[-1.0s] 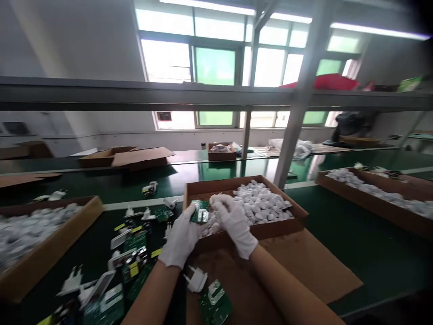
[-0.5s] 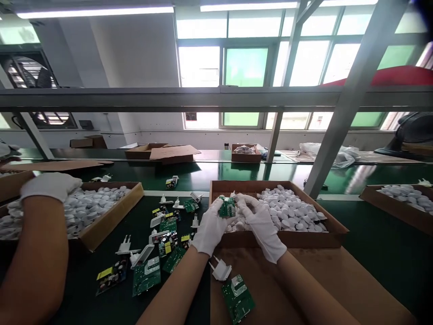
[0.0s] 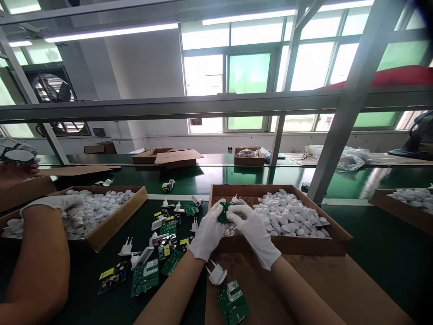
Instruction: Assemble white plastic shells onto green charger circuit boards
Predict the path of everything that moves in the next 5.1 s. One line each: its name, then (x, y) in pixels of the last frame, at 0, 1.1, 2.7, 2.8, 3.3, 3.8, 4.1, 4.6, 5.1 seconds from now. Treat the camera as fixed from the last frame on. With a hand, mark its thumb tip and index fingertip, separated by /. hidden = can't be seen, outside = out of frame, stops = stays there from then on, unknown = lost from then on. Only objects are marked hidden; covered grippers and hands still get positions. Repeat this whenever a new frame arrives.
left hand: (224, 205)/(227, 198) (237, 215)/(231, 203) (236, 214)/(231, 199) (230, 209)/(230, 198) (223, 204)/(226, 198) (224, 205)/(227, 199) (225, 208)/(229, 201) (230, 207)/(228, 202) (225, 204)/(227, 203)
right hand: (229, 213)/(228, 211) (240, 207)/(240, 223) (239, 205)/(228, 208) (235, 206)/(225, 208) (230, 212)/(222, 209) (227, 213)/(221, 209) (234, 210)/(228, 214) (233, 211)/(223, 218) (229, 217)/(219, 213)

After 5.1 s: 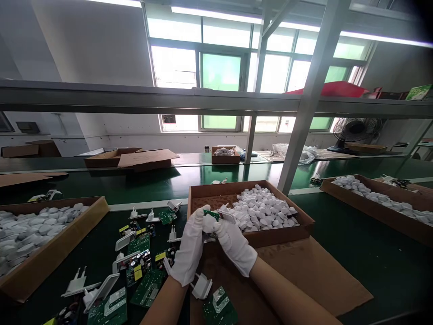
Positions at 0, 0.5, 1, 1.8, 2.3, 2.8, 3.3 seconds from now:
green charger circuit board with white plug: (211, 218) (210, 217) (213, 217) (211, 219) (211, 217) (199, 214) (204, 214)
left hand: (207, 210)/(209, 208) (211, 211)/(210, 207) (211, 211)/(211, 207) (199, 209)/(209, 201) (209, 212)/(202, 201) unknown
right hand: (212, 223)/(201, 219) (213, 222)/(202, 219) (214, 219)/(203, 221) (209, 218)/(206, 225) (213, 213)/(208, 214) (209, 228)/(207, 209) (265, 218)/(250, 214)

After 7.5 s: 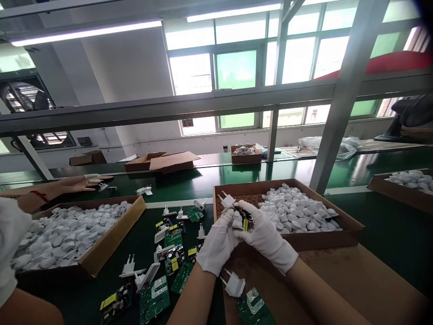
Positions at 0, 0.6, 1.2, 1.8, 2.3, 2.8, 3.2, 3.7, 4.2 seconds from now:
left hand: (232, 209)/(233, 213) (239, 213)/(237, 213) (238, 211)/(243, 210) (235, 207)/(244, 207) unknown

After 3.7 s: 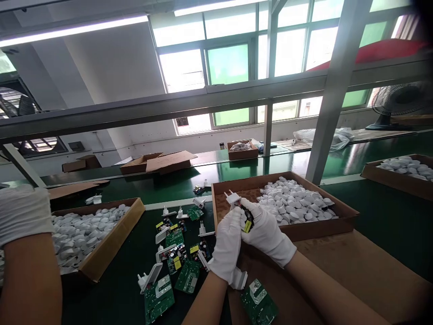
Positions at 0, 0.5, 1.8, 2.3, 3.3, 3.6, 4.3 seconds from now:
left hand: (241, 210)/(243, 207) (238, 208)/(244, 208) (236, 207)/(243, 212) (241, 237)/(231, 208) (234, 205)/(240, 202) (237, 208)/(238, 204) (241, 210)/(240, 202)
right hand: (240, 221)/(241, 200) (238, 222)/(240, 200) (235, 230)/(240, 204) (231, 229)/(236, 199) (239, 221)/(237, 197) (240, 219)/(238, 197) (239, 222)/(241, 196)

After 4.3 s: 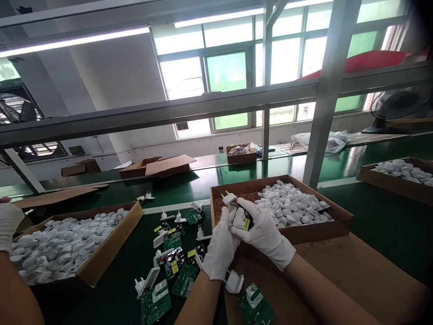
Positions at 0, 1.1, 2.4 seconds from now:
green charger circuit board with white plug: (245, 218) (243, 219) (239, 206)
white plastic shell: (239, 218) (239, 220) (234, 206)
left hand: (237, 214)/(236, 206) (242, 215)/(240, 205) (222, 209)/(228, 204)
right hand: (235, 226)/(237, 200) (239, 220)/(237, 201) (229, 211)/(232, 192)

